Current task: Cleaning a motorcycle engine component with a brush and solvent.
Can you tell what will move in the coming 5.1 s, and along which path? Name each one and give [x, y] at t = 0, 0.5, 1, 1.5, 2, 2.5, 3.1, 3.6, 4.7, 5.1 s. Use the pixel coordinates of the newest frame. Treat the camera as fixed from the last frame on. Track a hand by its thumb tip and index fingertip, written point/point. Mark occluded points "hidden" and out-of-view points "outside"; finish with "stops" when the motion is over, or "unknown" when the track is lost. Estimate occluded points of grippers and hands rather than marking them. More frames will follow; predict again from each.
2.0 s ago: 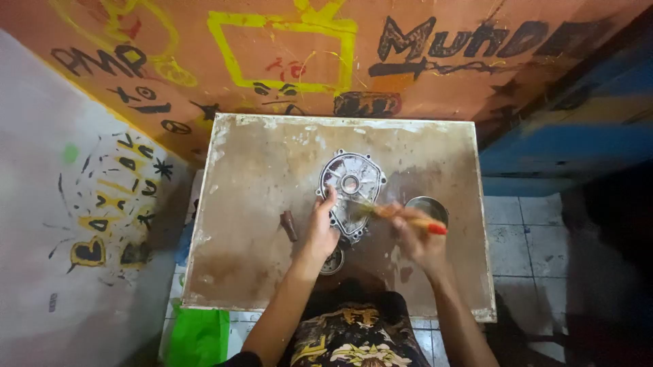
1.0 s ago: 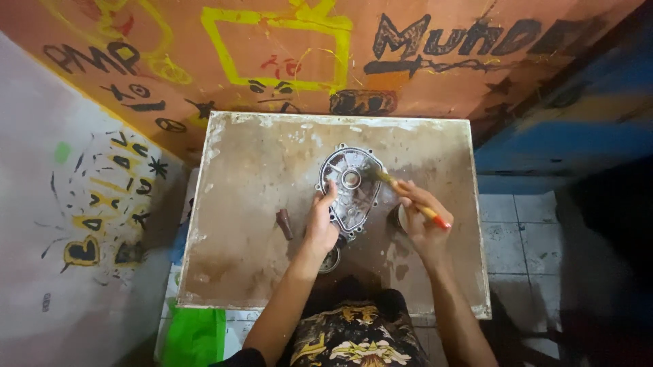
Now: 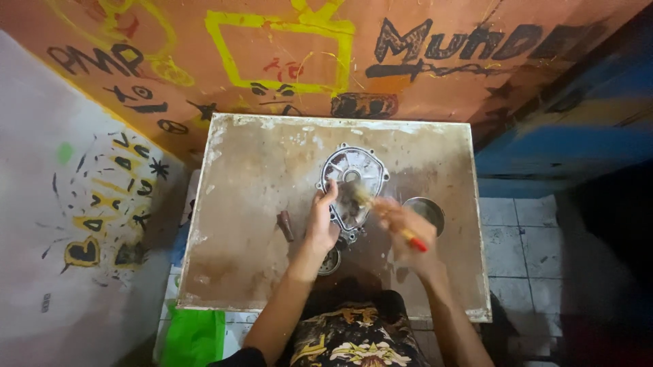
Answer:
yellow paintbrush with red tip: [388, 217] [375, 239] [378, 237] [388, 220] [388, 214] [401, 200] [390, 209] [375, 218] [393, 217] [385, 235]
right hand: [392, 222]/[389, 223] [376, 254]/[369, 246] [374, 242]/[371, 239] [391, 220]/[383, 217] [386, 219]/[383, 215] [401, 203]/[399, 197] [392, 210]/[387, 203] [369, 240]/[368, 223] [391, 221]/[387, 212] [380, 239]/[375, 233]

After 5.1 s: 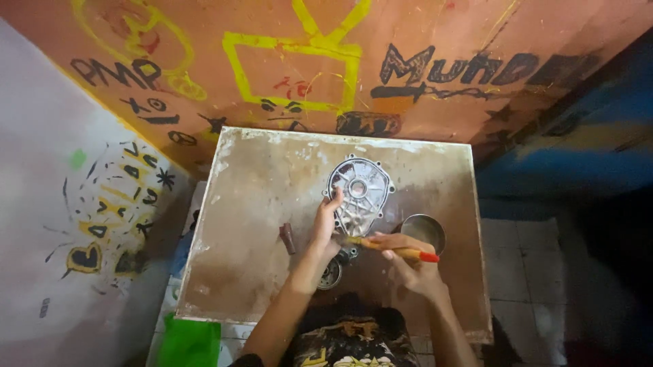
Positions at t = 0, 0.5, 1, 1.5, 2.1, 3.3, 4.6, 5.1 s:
yellow paintbrush with red tip: [388, 248] [381, 245] [384, 249] [385, 250] [403, 223] [392, 230] [398, 216] [388, 216]
right hand: [383, 253]/[378, 246] [378, 250]/[375, 246] [380, 256]/[375, 249] [382, 257]/[379, 253] [402, 225]/[397, 220] [389, 232]/[388, 230] [397, 216]/[391, 209] [394, 217]/[382, 213]

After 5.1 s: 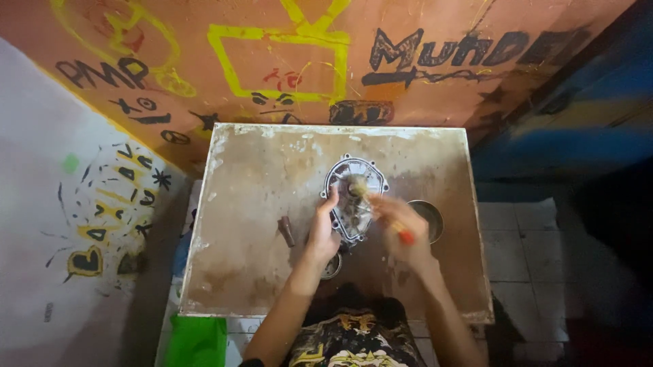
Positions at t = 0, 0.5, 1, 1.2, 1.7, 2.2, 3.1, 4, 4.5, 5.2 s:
yellow paintbrush with red tip: [382, 212] [379, 211] [373, 213] [389, 200] [394, 193] [372, 211] [387, 211] [399, 205] [413, 205] [400, 219]
left hand: [333, 188]/[349, 185] [335, 192]/[356, 193] [329, 192]/[350, 190] [327, 190]/[347, 186] [330, 191]/[350, 187] [332, 194]/[350, 191] [324, 190]/[345, 188] [328, 193]/[338, 189] [319, 188]/[339, 181] [314, 183]/[334, 177]
right hand: [387, 213]/[375, 209] [373, 222]/[368, 208] [374, 219]/[367, 212] [387, 202]/[382, 191] [393, 196]/[391, 187] [371, 216]/[367, 210] [388, 216]/[383, 209] [411, 204]/[404, 199] [425, 204]/[419, 208] [401, 221]/[400, 216]

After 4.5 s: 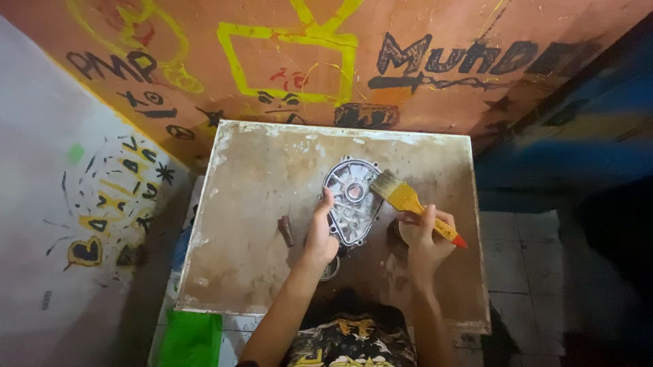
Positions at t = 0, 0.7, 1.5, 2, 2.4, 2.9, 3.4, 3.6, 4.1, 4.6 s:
yellow paintbrush with red tip: [418, 209] [404, 223] [382, 240] [389, 218] [383, 233] [389, 237] [390, 238] [407, 198] [408, 196] [398, 210]
right hand: [430, 209]/[424, 212] [405, 225]/[404, 219] [385, 252]/[379, 243] [392, 218]/[387, 217] [389, 240]/[387, 237] [387, 245]/[386, 242] [391, 247]/[388, 244] [408, 210]/[407, 206] [405, 200]/[405, 197] [397, 214]/[396, 213]

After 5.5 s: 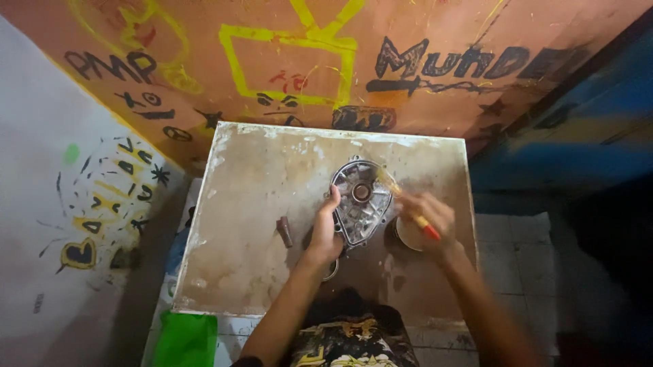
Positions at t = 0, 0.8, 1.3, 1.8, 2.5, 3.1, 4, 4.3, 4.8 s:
yellow paintbrush with red tip: [406, 204] [414, 196] [413, 199] [407, 212] [405, 213] [403, 213] [409, 222] [386, 260] [385, 259]
right hand: [399, 208]/[400, 199] [404, 207]/[405, 205] [406, 206]/[408, 204] [389, 237]/[396, 238] unknown

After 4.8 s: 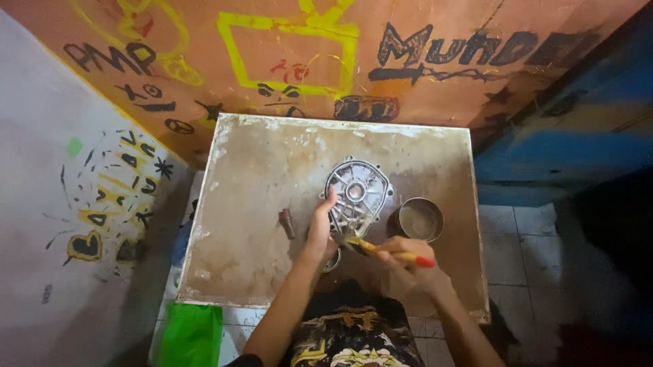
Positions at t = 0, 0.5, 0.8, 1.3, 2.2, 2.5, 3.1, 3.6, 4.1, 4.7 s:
yellow paintbrush with red tip: [388, 253] [386, 244] [386, 223] [383, 237] [385, 241] [418, 205] [391, 244] [386, 246] [384, 246] [409, 207]
right hand: [386, 248]/[382, 248] [383, 240]/[383, 237] [382, 231]/[388, 231] [382, 239]/[381, 238] [384, 245]/[386, 242] [412, 210]/[412, 208] [388, 244]/[390, 244] [382, 246]/[383, 245] [386, 244]/[389, 246] [402, 212]/[402, 210]

